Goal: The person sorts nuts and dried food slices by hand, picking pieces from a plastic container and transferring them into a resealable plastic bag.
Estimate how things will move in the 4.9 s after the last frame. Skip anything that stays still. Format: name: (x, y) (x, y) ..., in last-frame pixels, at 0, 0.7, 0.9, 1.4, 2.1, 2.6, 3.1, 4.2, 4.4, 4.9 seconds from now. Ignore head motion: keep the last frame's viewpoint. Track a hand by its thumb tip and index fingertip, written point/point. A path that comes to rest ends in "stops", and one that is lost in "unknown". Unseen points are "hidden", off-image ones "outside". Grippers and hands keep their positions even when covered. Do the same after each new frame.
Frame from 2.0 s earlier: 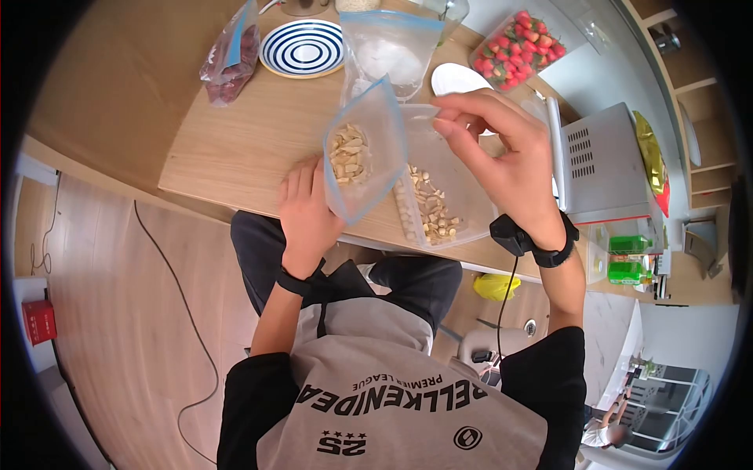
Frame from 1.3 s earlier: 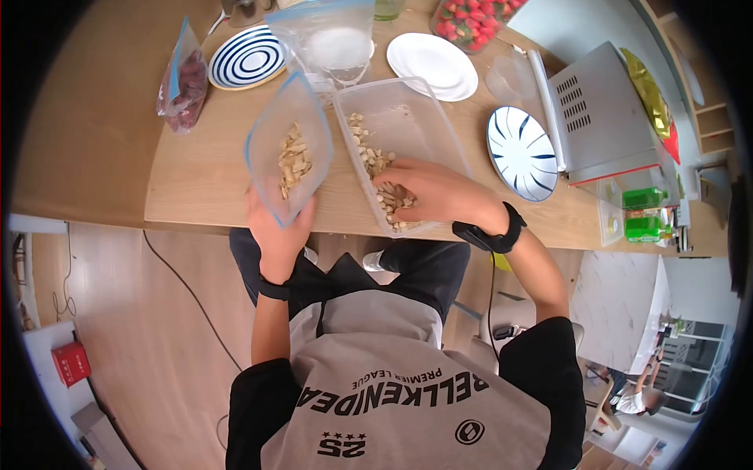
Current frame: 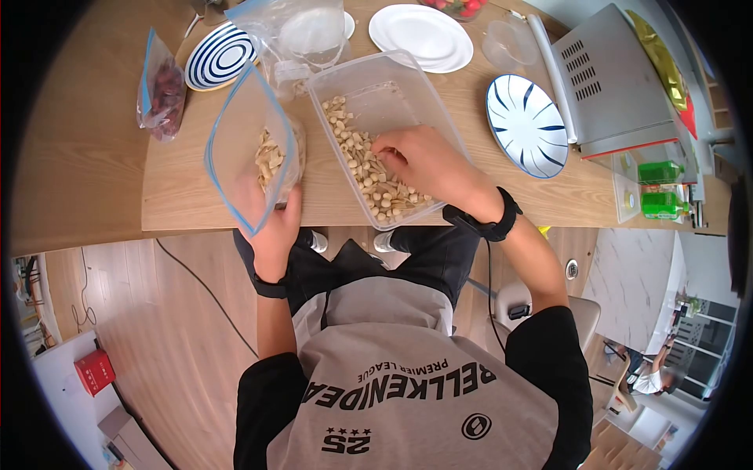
clear zip bag of pale dried slices: (259, 152) (259, 151) (258, 151) (258, 150) (256, 150) (259, 149) (278, 144) (262, 148) (263, 147) (281, 141)
pale dried slice: hidden hidden hidden hidden hidden (372, 160) (259, 111) hidden hidden hidden
left hand: (293, 177)/(273, 162) (294, 177)/(275, 163) (294, 182)/(276, 163) (294, 176)/(274, 161) (293, 176)/(275, 165) (293, 182)/(273, 163) (294, 189)/(264, 163) (290, 184)/(263, 162) (290, 184)/(262, 161) (288, 184)/(257, 160)
right hand: (386, 155)/(377, 154) (378, 178)/(362, 168) (378, 177)/(364, 165) (380, 180)/(367, 170) (380, 178)/(381, 176) (376, 153)/(376, 149) (281, 113)/(275, 95) (379, 163)/(366, 154) (382, 161)/(375, 155) (356, 117)/(352, 105)

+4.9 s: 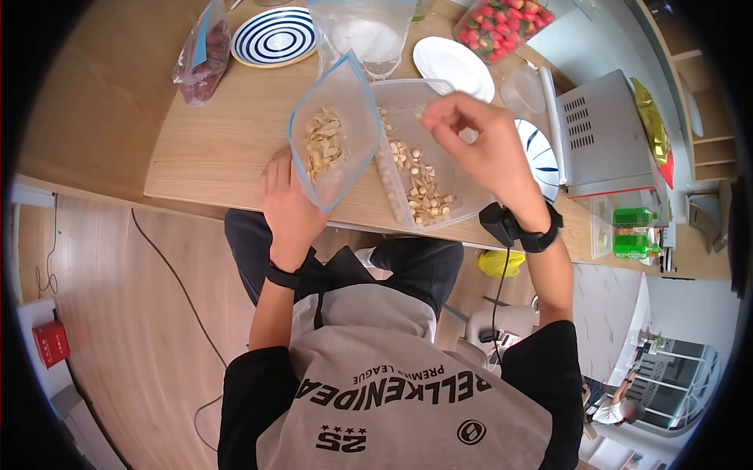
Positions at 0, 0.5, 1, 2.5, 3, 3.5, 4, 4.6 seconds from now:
clear zip bag of pale dried slices: (331, 134) (324, 135) (312, 135) (309, 138) (302, 136) (310, 135) (327, 137) (314, 136)
pale dried slice: hidden hidden hidden hidden hidden (412, 193) (364, 108) hidden
left hand: (326, 176)/(304, 145) (331, 183)/(309, 152) (328, 177)/(310, 150) (329, 178)/(310, 150) (334, 170)/(322, 151) (330, 178)/(312, 151) stops
right hand: (427, 129)/(424, 119) (415, 163)/(408, 153) (402, 191)/(399, 185) (418, 201)/(415, 194) (413, 199)/(420, 198) (420, 191)/(421, 188) (391, 102)/(388, 86) (414, 203)/(415, 195)

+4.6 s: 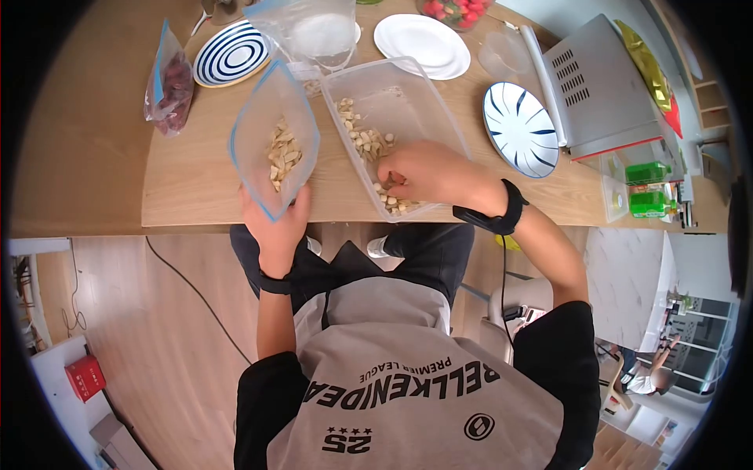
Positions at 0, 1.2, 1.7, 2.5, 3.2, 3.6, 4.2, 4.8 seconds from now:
clear zip bag of pale dried slices: (277, 143) (288, 142) (278, 149) (259, 163) (286, 141) (294, 132) (305, 133) (297, 134)
pale dried slice: hidden hidden hidden hidden (398, 179) (405, 123) (296, 96) hidden
right hand: (391, 192)/(392, 183) (363, 109)/(359, 94) (408, 179)/(393, 163) (411, 198)/(410, 191) (409, 178)/(408, 174) (413, 129)/(408, 130) (301, 104)/(296, 96) (412, 189)/(396, 177)

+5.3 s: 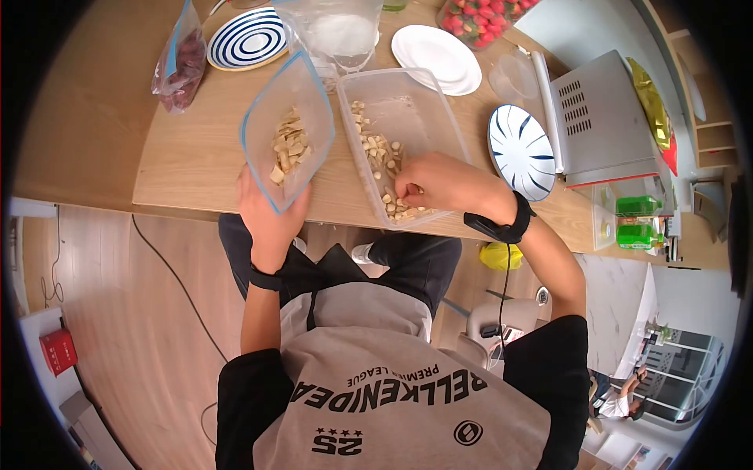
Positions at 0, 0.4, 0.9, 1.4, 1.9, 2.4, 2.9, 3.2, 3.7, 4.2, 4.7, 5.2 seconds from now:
clear zip bag of pale dried slices: (288, 134) (299, 135) (308, 134) (308, 138) (290, 149) (293, 150) (304, 135) (306, 132) (311, 132) stops
pale dried slice: hidden (400, 183) (300, 101) hidden hidden hidden hidden hidden hidden hidden hidden hidden
pale dried slice: hidden hidden hidden hidden hidden (403, 174) (411, 140) (420, 98) (304, 72) (300, 74) hidden hidden
pale dried slice: hidden hidden hidden hidden hidden hidden (418, 163) (424, 123) (316, 106) (314, 105) (318, 110) hidden
right hand: (409, 202)/(407, 197) (414, 185)/(412, 180) (335, 91)/(330, 74) (420, 203)/(407, 185) (416, 209)/(415, 203) (412, 181)/(409, 177) (414, 158)/(413, 159) (421, 114)/(415, 118) (311, 95)/(309, 101) (306, 94)/(301, 96) (308, 102)/(309, 100) (305, 92)/(301, 88)

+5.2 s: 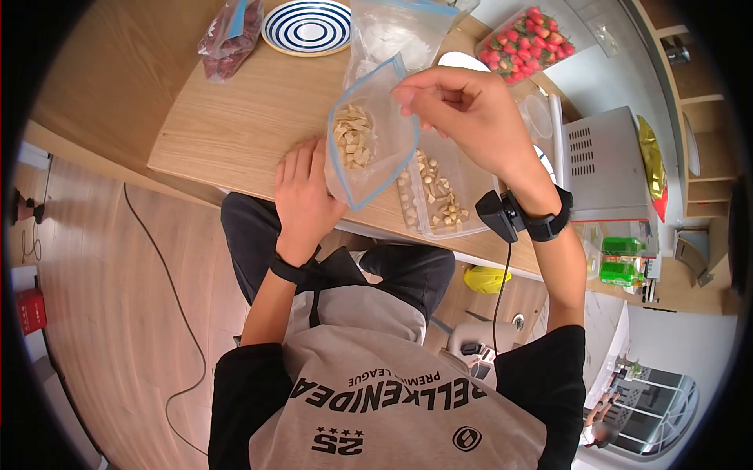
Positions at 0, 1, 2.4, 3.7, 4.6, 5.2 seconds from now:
clear zip bag of pale dried slices: (367, 133) (351, 135) (337, 140) (334, 143) (346, 139) (347, 140)
left hand: (348, 180)/(325, 141) (343, 177)/(331, 151) (351, 176)/(335, 144) (345, 182)/(325, 151) (341, 172)/(338, 153) (340, 172)/(338, 152)
right hand: (407, 99)/(395, 93) (452, 199)/(440, 189) (433, 125)/(441, 121) (437, 220)/(437, 214) (449, 118)/(445, 98) (458, 186)/(449, 169)

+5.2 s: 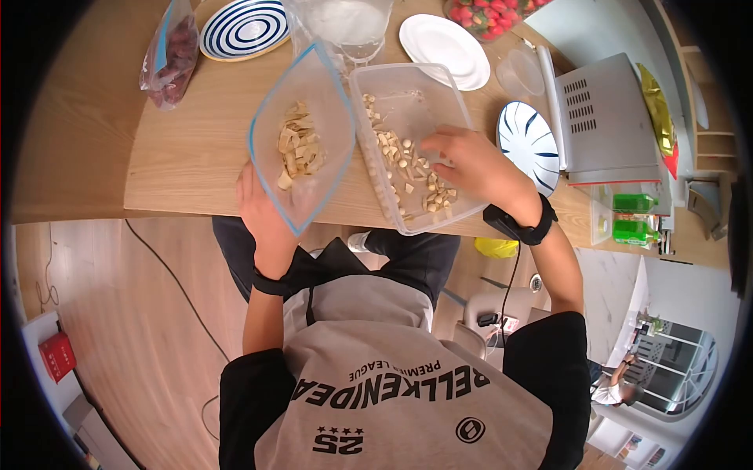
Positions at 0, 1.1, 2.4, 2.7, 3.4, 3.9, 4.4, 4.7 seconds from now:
clear zip bag of pale dried slices: (301, 140) (300, 138) (305, 134) (312, 135) (293, 139) (285, 141) (295, 143) (296, 146)
left hand: (301, 175)/(293, 156) (303, 175)/(295, 156) (304, 175)/(289, 154) (317, 179)/(278, 149) (310, 181)/(281, 153) (312, 174)/(302, 152) (314, 183)/(284, 153) (313, 184)/(282, 154)
right hand: (437, 165)/(424, 148) (433, 163)/(431, 156) (366, 119)/(359, 92) (428, 156)/(420, 142) (416, 188)/(419, 182) (409, 111)/(412, 90) (445, 189)/(431, 170) (440, 196)/(423, 180)

